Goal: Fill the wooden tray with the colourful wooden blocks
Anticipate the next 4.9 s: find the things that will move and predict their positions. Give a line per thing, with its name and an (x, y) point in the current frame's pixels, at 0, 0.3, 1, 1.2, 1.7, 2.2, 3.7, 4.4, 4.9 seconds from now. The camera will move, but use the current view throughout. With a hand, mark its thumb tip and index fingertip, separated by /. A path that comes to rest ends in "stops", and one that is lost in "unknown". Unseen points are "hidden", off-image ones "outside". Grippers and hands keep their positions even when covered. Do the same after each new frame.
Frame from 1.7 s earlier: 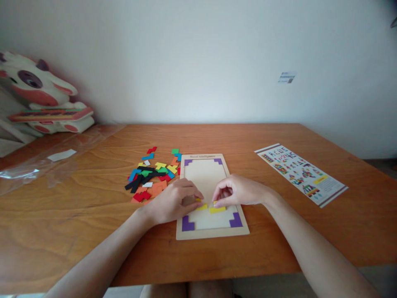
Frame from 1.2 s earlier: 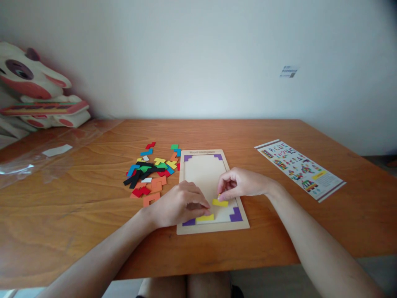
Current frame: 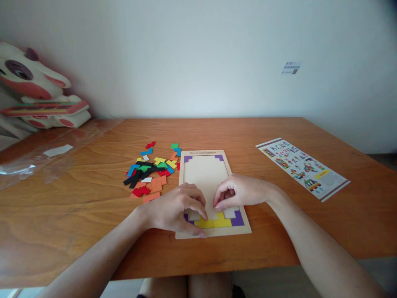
yellow T-shaped wooden block: (159, 161) (159, 161) hidden hidden hidden hidden (188, 167) (197, 168) (199, 172)
yellow T-shaped wooden block: (172, 164) (172, 164) (172, 164) (172, 164) (169, 164) (170, 161) (189, 163) (202, 164) (205, 158)
left hand: (204, 238)/(207, 223) (205, 237)/(209, 220) (171, 165)/(168, 161) (177, 166)/(171, 164) (173, 167)/(169, 164) (170, 165)/(172, 163) (184, 167)/(190, 163) (200, 172)/(205, 172) (205, 184)/(205, 181)
right hand: (217, 211)/(215, 210) (213, 203)/(213, 202) (215, 168)/(212, 169) (214, 168)/(212, 169) (213, 164)/(211, 166) (225, 158)/(223, 159) (209, 169)/(206, 164) (214, 164)/(211, 163) (210, 162)/(205, 165)

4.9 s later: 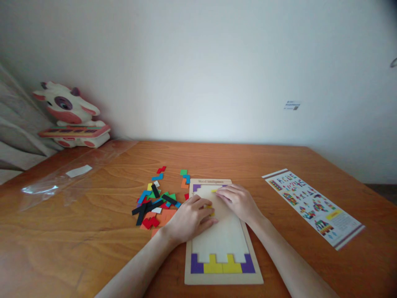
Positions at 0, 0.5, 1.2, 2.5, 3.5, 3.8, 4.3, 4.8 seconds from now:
yellow T-shaped wooden block: (210, 207) (212, 203) (208, 188) (205, 189) (205, 187) stops
left hand: (215, 220)/(215, 216) (217, 224)/(216, 211) (219, 216)/(212, 192) (213, 214)/(202, 191) (217, 219)/(212, 193) (221, 220)/(213, 193) (220, 220)/(210, 192) (220, 220)/(210, 194)
right hand: (219, 194)/(215, 196) (220, 196)/(215, 194) (222, 195)/(215, 193) (211, 201)/(205, 195) (214, 198)/(210, 189) (219, 199)/(214, 192) (221, 199)/(213, 195) (216, 201)/(213, 192)

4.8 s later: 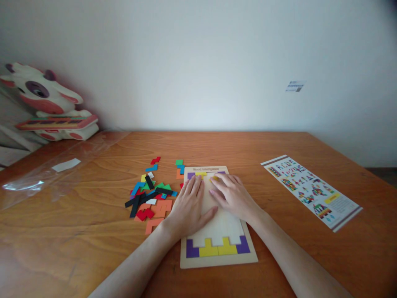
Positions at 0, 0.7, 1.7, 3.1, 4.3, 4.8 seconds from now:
green square wooden block: (165, 188) (165, 188) (165, 188) (169, 189) (200, 195) (217, 181)
long black wooden block: (164, 191) (164, 191) (164, 191) (161, 191) (195, 198) (162, 180)
left hand: (216, 209)/(206, 183) (216, 209)/(207, 182) (209, 199)/(204, 180) (168, 195)/(172, 184) (185, 201)/(189, 197) (160, 179)/(161, 179)
right hand: (212, 190)/(209, 181) (210, 191)/(207, 178) (213, 190)/(208, 177) (222, 179)/(220, 174) (201, 199)/(198, 197) (218, 184)/(214, 181)

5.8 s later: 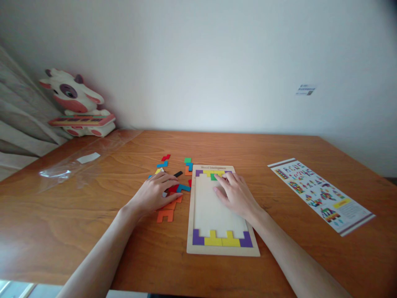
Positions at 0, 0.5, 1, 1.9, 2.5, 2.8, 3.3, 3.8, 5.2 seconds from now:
green square wooden block: (171, 182) (171, 182) (174, 179) (214, 206) (222, 224) (223, 228) (224, 235) (223, 233) (222, 230)
left hand: (180, 193)/(181, 185) (170, 187)/(177, 183) (175, 181)/(174, 181) (214, 212)/(216, 210) (220, 261)/(225, 234) (222, 260)/(225, 237) (223, 272)/(229, 248) (224, 269)/(231, 244) (185, 191)/(190, 189)
right hand: (216, 188)/(215, 177) (218, 189)/(214, 181) (220, 187)/(215, 181) (227, 180)/(224, 176) (227, 182)/(223, 178) (226, 182)/(221, 178) (232, 176)/(228, 171) (237, 175)/(233, 171) (231, 179)/(231, 166)

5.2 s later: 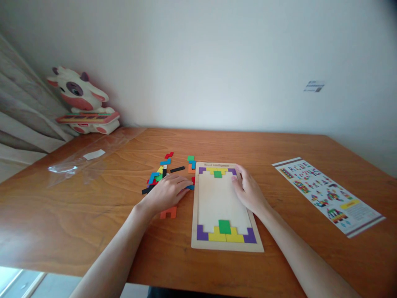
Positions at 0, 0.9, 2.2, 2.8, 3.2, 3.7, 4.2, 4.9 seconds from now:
blue Z-shaped wooden block: (189, 187) (198, 180) (197, 178) (211, 193) (213, 195) (209, 186) (170, 160) (204, 180)
left hand: (188, 188)/(193, 187) (201, 185)/(199, 182) (200, 181)/(197, 179) (210, 196)/(212, 192) (211, 198)/(214, 193) (207, 190)/(208, 182) (172, 162)/(168, 159) (205, 181)/(204, 175)
right hand: (234, 177)/(234, 165) (234, 177)/(233, 166) (235, 177)/(234, 171) (220, 195)/(215, 185) (217, 199)/(211, 193) (220, 194)/(214, 187) (228, 185)/(224, 179) (228, 185)/(223, 180)

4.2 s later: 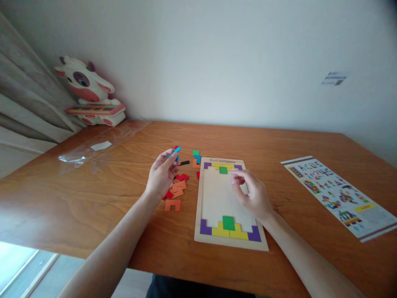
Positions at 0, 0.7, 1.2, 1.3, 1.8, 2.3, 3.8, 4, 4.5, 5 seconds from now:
blue Z-shaped wooden block: (176, 153) (208, 174) (211, 173) (211, 170) stops
blue Z-shaped wooden block: (198, 158) (198, 158) (198, 158) (198, 158) (198, 158) (198, 158) (223, 186) (233, 178) (237, 174) (236, 172)
left hand: (177, 155)/(173, 152) (210, 176)/(209, 170) (216, 189)/(217, 181) (216, 189)/(217, 179) (216, 190)/(216, 179) (206, 177)/(208, 167) (222, 191)/(226, 183) (220, 191)/(224, 183) (220, 197)/(226, 189) (219, 197)/(226, 191)
right hand: (234, 181)/(230, 175) (234, 181)/(229, 176) (235, 180)/(231, 174) (235, 180)/(231, 174) (234, 180)/(229, 174) (232, 180)/(227, 176) (227, 189)/(221, 185) (236, 182)/(230, 177) (237, 179)/(233, 175) (237, 181)/(230, 179)

